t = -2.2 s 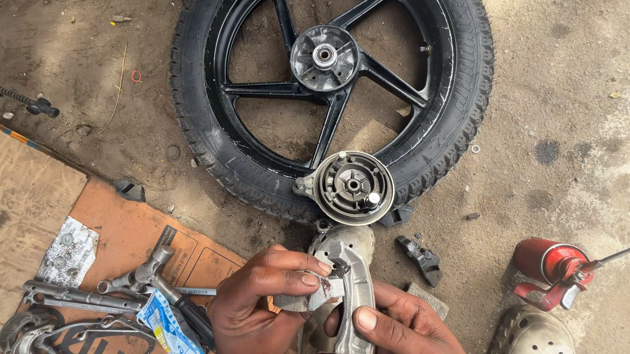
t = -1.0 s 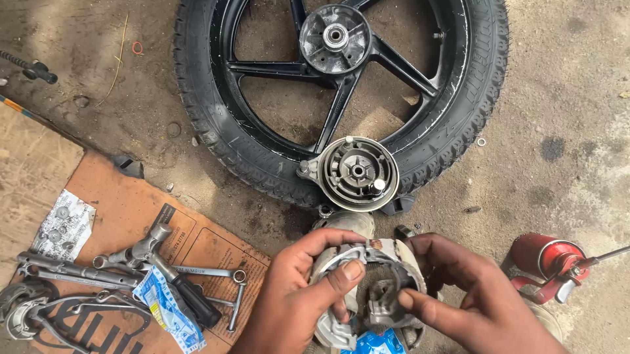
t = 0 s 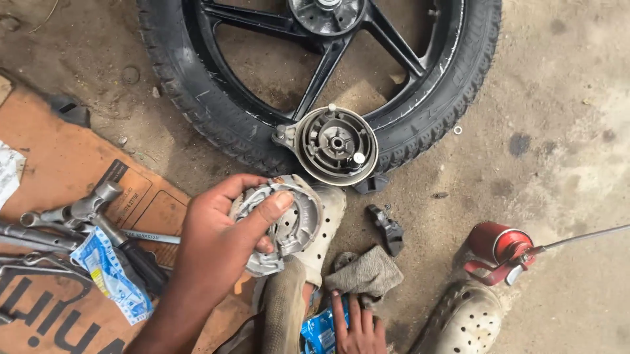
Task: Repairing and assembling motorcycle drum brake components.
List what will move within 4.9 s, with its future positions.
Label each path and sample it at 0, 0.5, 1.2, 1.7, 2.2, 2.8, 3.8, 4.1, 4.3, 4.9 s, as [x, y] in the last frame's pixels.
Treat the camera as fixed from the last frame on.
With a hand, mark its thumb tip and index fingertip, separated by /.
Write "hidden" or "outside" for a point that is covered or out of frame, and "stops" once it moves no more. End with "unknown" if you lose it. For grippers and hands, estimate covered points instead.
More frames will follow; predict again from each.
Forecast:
silver brake shoe pair with springs: [278, 223] [254, 221] [248, 222] [254, 222] [283, 233] [304, 233] [311, 231] [299, 229] [315, 224] [333, 222]
blue and white plastic bag: [321, 330] [361, 312] [616, 152] [490, 79] stops
left hand: [285, 197]/[284, 193] [258, 195]/[259, 192] [249, 195]/[255, 194] [253, 191]/[261, 190] [289, 201]/[289, 204] [303, 208]/[306, 208] [311, 208]/[308, 211] [296, 200]/[300, 202] [297, 197]/[302, 201] [311, 220]/[321, 207]
right hand: [347, 324]/[343, 294] [369, 316]/[363, 262] [469, 152]/[465, 153] [437, 200]/[437, 190] [316, 274]/[307, 251] [322, 271]/[299, 247] [329, 277]/[301, 238] [342, 244]/[353, 225] [326, 251]/[314, 244] [367, 216]/[356, 211]

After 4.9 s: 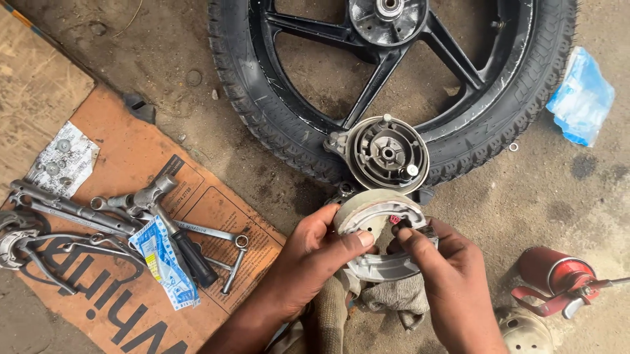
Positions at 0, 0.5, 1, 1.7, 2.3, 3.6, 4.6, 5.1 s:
silver brake shoe pair with springs: [384, 237] [393, 252] [392, 254] [390, 270] [389, 272] [390, 272] [389, 275] [391, 277]
left hand: [367, 234]/[373, 221] [373, 219]/[379, 223] [371, 222]/[369, 219] [384, 234]/[403, 221] [386, 234]/[393, 228] [379, 243]/[388, 227] [379, 259]/[388, 241] [367, 258]/[396, 240]
right hand: [418, 233]/[405, 226] [408, 244]/[397, 219] [415, 243]/[409, 204] [419, 248]/[391, 213] [418, 252]/[389, 212] [407, 251]/[391, 232] [402, 263]/[391, 240] [404, 262]/[390, 229]

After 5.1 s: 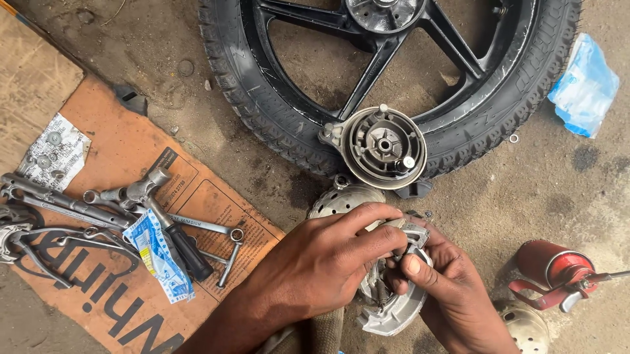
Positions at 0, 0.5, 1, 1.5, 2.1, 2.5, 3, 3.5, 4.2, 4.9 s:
silver brake shoe pair with springs: [394, 273] [390, 275] [391, 273] [394, 278] [394, 279] [386, 276] [396, 273] [401, 274] [404, 282] [399, 279]
left hand: [369, 255]/[400, 236] [373, 246]/[391, 224] [390, 245]/[378, 208] [399, 255]/[390, 217] [390, 263]/[398, 227] [385, 257]/[388, 220] [373, 255]/[391, 221] [376, 255]/[390, 227] [374, 260]/[380, 230] [375, 252]/[368, 241]
right hand: [407, 258]/[392, 224] [403, 254]/[382, 223] [407, 249]/[389, 213] [415, 251]/[394, 220] [419, 251]/[403, 229] [412, 248]/[397, 226] [413, 244]/[394, 224] [415, 247]/[393, 220] [414, 248]/[389, 230] [407, 249]/[386, 216]

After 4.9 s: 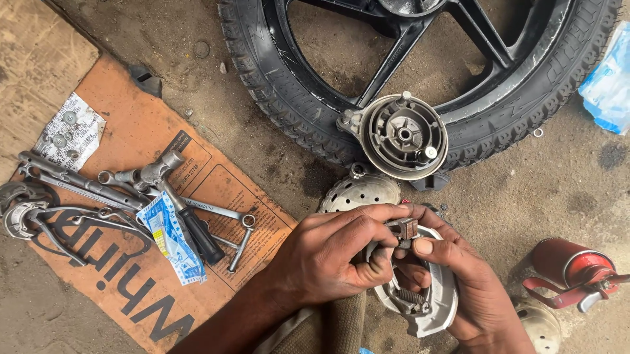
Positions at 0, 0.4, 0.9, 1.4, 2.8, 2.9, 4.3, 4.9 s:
silver brake shoe pair with springs: [415, 277] [419, 280] [415, 279] [415, 278] [415, 269] [415, 268] [407, 257] [404, 254]
left hand: [392, 249]/[386, 238] [398, 260]/[386, 241] [398, 256]/[390, 238] [389, 249]/[392, 217] [393, 236]/[400, 207] [392, 233]/[399, 207] [390, 270]/[405, 205] [397, 224]/[410, 215]
right hand: [424, 247]/[402, 212] [426, 250]/[408, 214] [424, 249]/[405, 216] [429, 248]/[408, 213] [432, 240]/[413, 205] [434, 240]/[414, 206] [433, 231]/[424, 203] [426, 231]/[419, 206]

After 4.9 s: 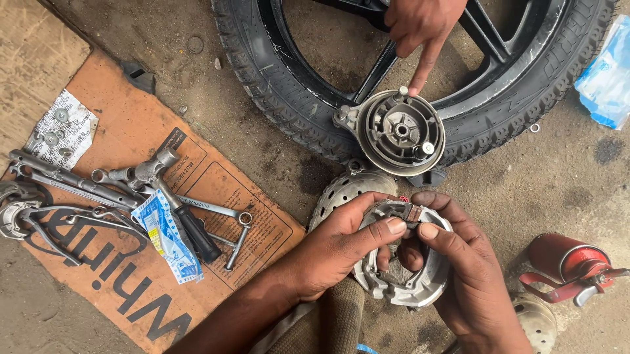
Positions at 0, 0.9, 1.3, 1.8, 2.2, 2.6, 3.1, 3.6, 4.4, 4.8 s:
silver brake shoe pair with springs: [404, 252] [402, 255] [409, 251] [412, 250] [413, 252] [411, 256] [415, 264] [423, 262] [419, 267] [416, 264]
left hand: [397, 222]/[410, 212] [401, 227]/[404, 211] [397, 252]/[402, 210] [395, 264]/[405, 211] [395, 263]/[405, 208] [402, 269]/[410, 214] [416, 292]/[401, 205] [416, 290]/[410, 262] [396, 292]/[416, 277] [413, 287]/[413, 277]
right hand: [427, 229]/[419, 202] [411, 228]/[403, 205] [425, 220]/[419, 200] [429, 218]/[422, 197] [428, 216]/[420, 198] [429, 219]/[415, 201] [430, 229]/[418, 211] [429, 229]/[420, 210] [424, 227]/[415, 209] [413, 228]/[405, 211]

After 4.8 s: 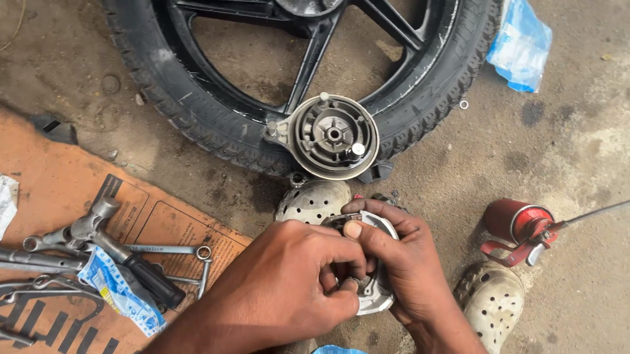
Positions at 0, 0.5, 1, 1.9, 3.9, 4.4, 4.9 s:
silver brake shoe pair with springs: [359, 262] [362, 265] [362, 264] [363, 263] hidden hidden [403, 284]
left hand: [353, 286]/[354, 276] [350, 302]/[344, 295] [367, 295]/[364, 288] [361, 294]/[365, 282] unknown
right hand: [355, 227]/[348, 211] [344, 237]/[340, 220] [343, 237]/[338, 222] [347, 233]/[343, 218] unknown

